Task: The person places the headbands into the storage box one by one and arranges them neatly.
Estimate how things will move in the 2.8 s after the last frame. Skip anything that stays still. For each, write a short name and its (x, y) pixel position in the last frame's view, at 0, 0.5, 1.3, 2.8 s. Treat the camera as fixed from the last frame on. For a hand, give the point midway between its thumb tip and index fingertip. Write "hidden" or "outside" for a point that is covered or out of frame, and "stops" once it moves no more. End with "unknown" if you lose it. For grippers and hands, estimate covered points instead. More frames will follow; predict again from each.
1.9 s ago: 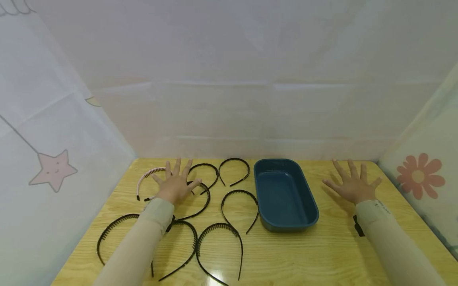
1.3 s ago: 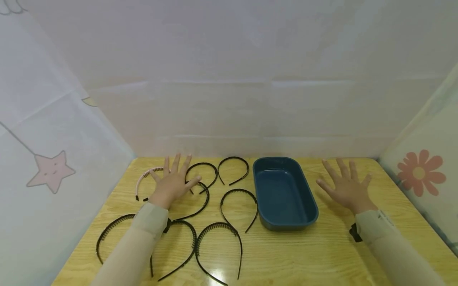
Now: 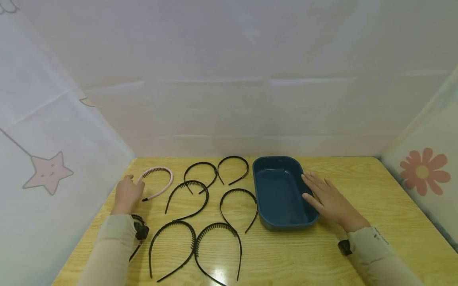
pink toothed headband: (155, 184) (155, 183) (157, 184) (200, 166)
left hand: (130, 178) (128, 188) (134, 191) (176, 173)

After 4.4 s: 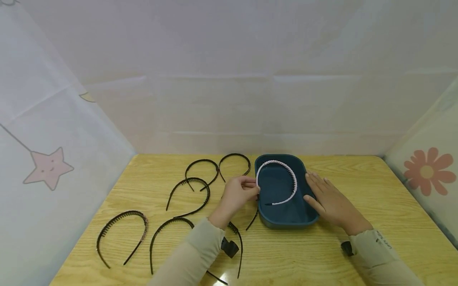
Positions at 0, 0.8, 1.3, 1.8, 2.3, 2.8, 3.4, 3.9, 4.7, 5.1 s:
pink toothed headband: (276, 182) (281, 188) (280, 194) stops
black toothed headband with pink pattern: (122, 236) (122, 236) (122, 236) (122, 236) (122, 236) (122, 236) (122, 236) (122, 234) (127, 227) (135, 219)
left hand: (253, 185) (264, 189) (266, 190) (254, 186) (208, 180) (160, 190) (131, 202) (119, 210) (120, 207) (121, 198)

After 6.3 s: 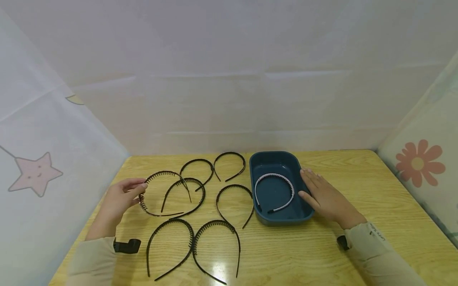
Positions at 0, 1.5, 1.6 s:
black toothed headband with pink pattern: (165, 193) (225, 187) (229, 187)
left hand: (141, 182) (202, 170) (207, 170)

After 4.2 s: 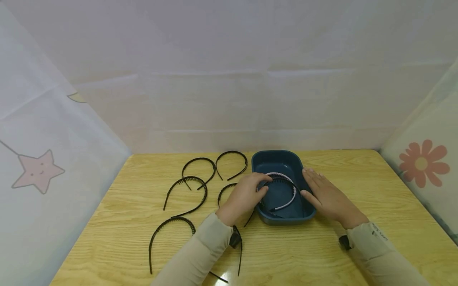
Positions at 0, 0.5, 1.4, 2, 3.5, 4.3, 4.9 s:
black toothed headband: (185, 195) (185, 195) (185, 195) (185, 195) (186, 194) (193, 185) (207, 176)
left hand: (264, 184) (237, 173) (183, 167) (169, 177) (165, 184) (171, 176) (182, 170)

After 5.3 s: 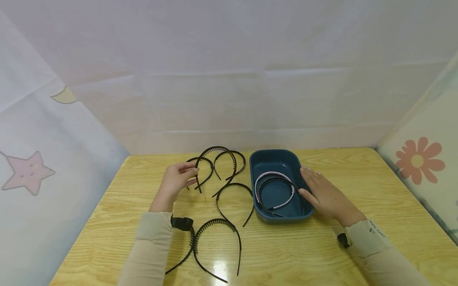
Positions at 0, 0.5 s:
black toothed headband: (216, 169) (233, 161)
left hand: (190, 166) (207, 161)

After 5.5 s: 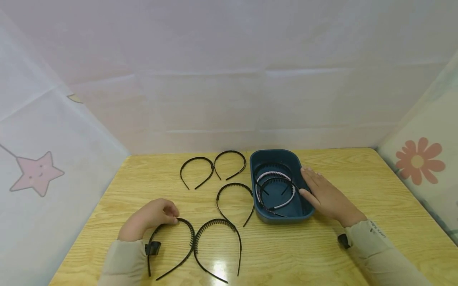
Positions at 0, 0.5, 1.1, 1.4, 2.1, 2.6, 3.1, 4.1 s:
black toothed headband: (171, 245) (170, 243) (170, 232) (171, 226) (186, 211) (201, 201) (219, 191) (252, 180)
left hand: (172, 219) (165, 218) (162, 209) (162, 203) (172, 192) (184, 185) (198, 178) (231, 169)

